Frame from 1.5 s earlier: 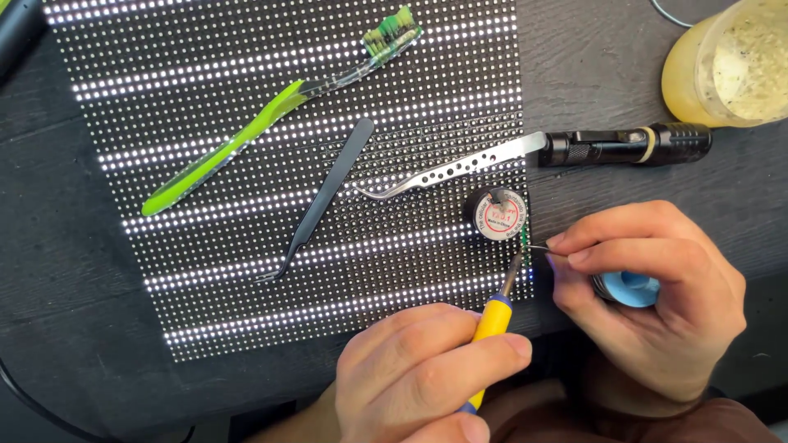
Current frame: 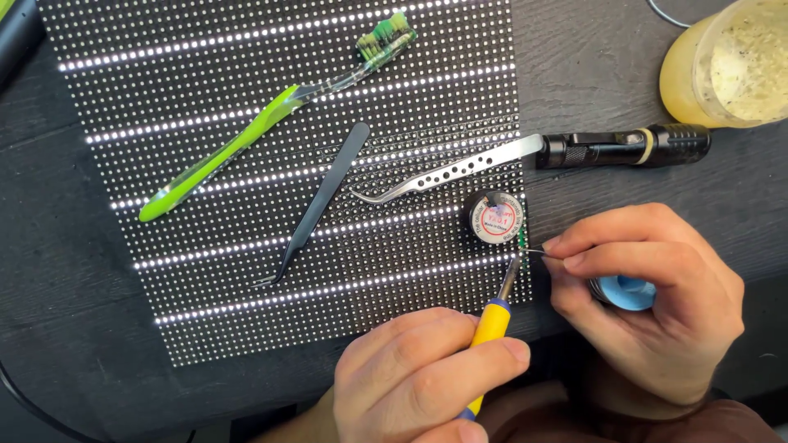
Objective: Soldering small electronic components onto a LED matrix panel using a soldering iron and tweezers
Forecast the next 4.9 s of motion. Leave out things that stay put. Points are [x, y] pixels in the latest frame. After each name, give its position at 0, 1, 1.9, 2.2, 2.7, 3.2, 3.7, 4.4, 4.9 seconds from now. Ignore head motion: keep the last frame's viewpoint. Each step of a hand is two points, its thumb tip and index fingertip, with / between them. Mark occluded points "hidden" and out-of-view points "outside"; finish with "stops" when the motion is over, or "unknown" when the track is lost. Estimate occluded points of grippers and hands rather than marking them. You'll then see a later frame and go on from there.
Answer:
yellow and blue soldering iron: [491, 326] [494, 327] [496, 330] [497, 330] [498, 330] [501, 330] stops

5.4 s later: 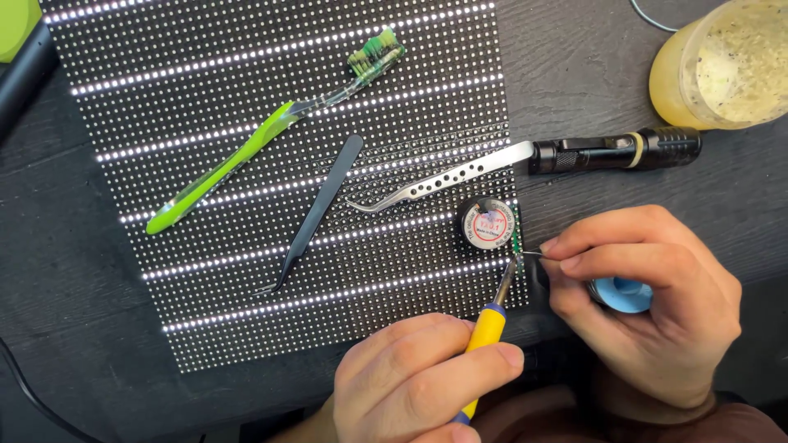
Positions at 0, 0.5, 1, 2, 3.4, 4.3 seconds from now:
yellow and blue soldering iron: [486, 331] [485, 333] [486, 333] [482, 386] [463, 323] [468, 321]
blue spool of solder wire: [622, 292] [619, 289] [617, 292] [652, 291] [618, 283] [615, 282]
left hand: [454, 432]/[507, 358] [454, 432]/[508, 361] [460, 436]/[507, 356] outside [432, 416]/[431, 384] [438, 416]/[437, 388]
right hand: [542, 260]/[573, 271] [542, 259]/[574, 265] [538, 260]/[571, 267] [572, 256]/[601, 270] [541, 259]/[569, 260] [539, 260]/[567, 259]

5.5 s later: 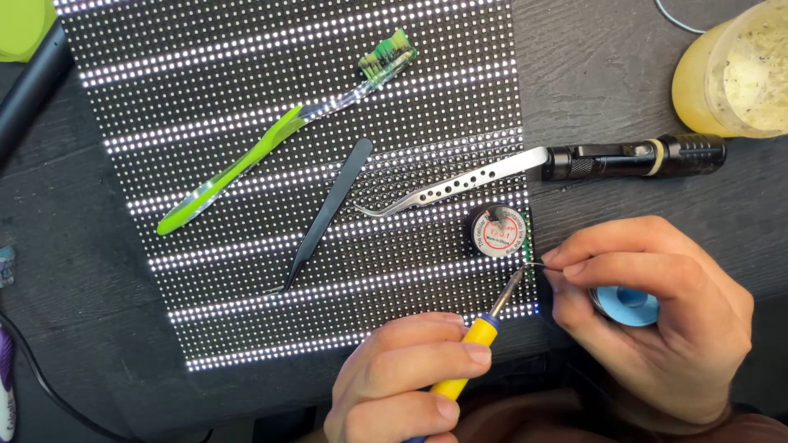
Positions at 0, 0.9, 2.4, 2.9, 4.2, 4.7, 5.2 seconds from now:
left hand: [442, 442]/[442, 406] [442, 440]/[442, 408] [443, 442]/[442, 407] outside/[439, 410] outside/[441, 409] outside/[439, 409] outside/[430, 417]
right hand: [549, 276]/[578, 274] [553, 273]/[584, 275] [553, 264]/[586, 276] [555, 266]/[588, 276] [555, 263]/[587, 277] [555, 265]/[585, 277] [561, 259]/[590, 276]

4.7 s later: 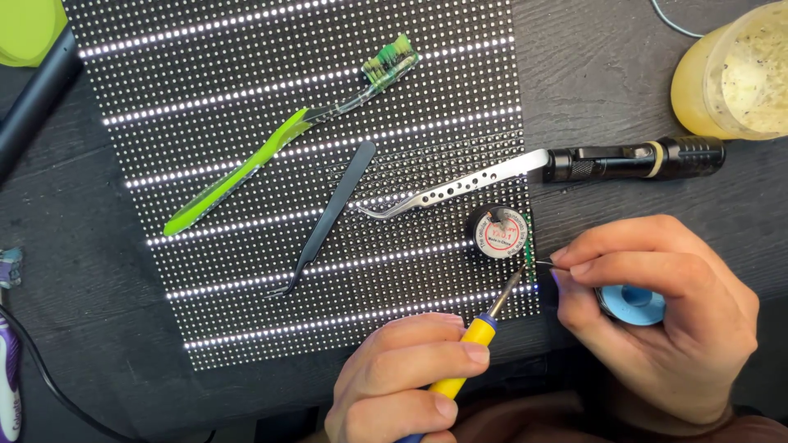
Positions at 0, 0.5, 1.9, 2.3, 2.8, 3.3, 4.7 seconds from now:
yellow and blue soldering iron: [474, 340] [466, 345] outside outside outside hidden outside
blue spool of solder wire: [633, 302] [635, 299] [648, 216] [653, 199] [657, 207] [662, 216] [662, 216]
black curved tweezers: [327, 218] [327, 218] [327, 218] [327, 218] [327, 218] [327, 218] [523, 354]
left hand: [440, 441]/[440, 406] outside/[430, 413] outside outside outside unknown
right hand: [554, 264]/[583, 276] [559, 259]/[588, 275] [652, 326]/[633, 277] [650, 303]/[652, 269] unknown

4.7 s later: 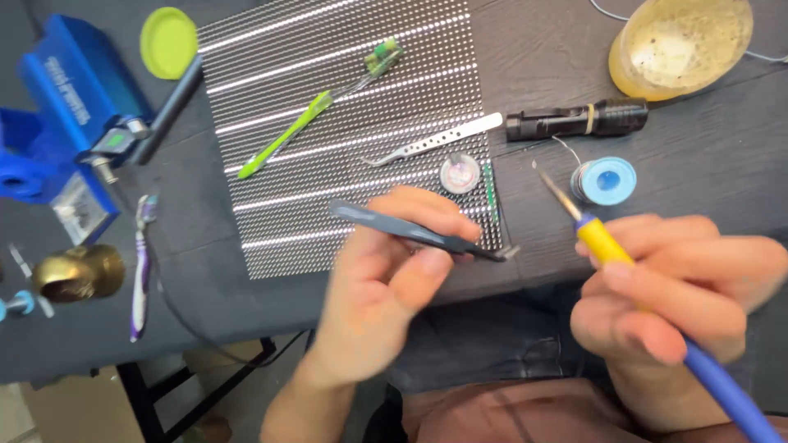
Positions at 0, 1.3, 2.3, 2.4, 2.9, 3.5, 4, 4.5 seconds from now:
yellow and blue soldering iron: [609, 250] [561, 276] [549, 274] [547, 270] [548, 270] [544, 264] [541, 262] [537, 256]
black curved tweezers: [419, 234] [422, 197] [429, 200] stops
left hand: [433, 251]/[447, 230] [444, 186]/[426, 167] [454, 181]/[440, 166] [455, 183]/[442, 168] [455, 184]/[441, 166] [455, 185]/[444, 168] stops
right hand: [661, 345]/[622, 265] [538, 311]/[546, 308] [542, 309]/[540, 289] [546, 308]/[539, 290] [554, 311]/[533, 281] [554, 311]/[532, 277] [552, 307]/[525, 272] [548, 307]/[546, 283]

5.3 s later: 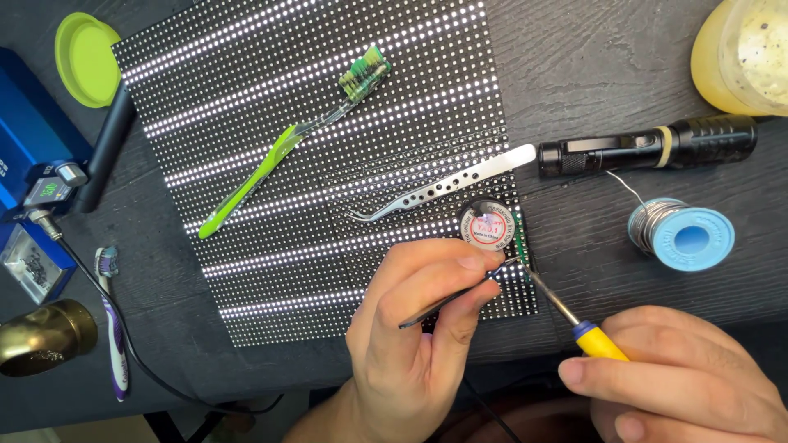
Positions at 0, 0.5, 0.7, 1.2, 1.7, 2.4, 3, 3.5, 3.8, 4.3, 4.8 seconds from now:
right hand: [618, 416]/[580, 361] [615, 416]/[573, 361] [615, 418]/[572, 363] [599, 414]/[567, 363] [597, 411]/[570, 360] [620, 429]/[580, 368] [625, 425]/[582, 366] [606, 411]/[576, 360] [604, 412]/[571, 360] [589, 414]/[568, 363] [575, 410]/[558, 370]

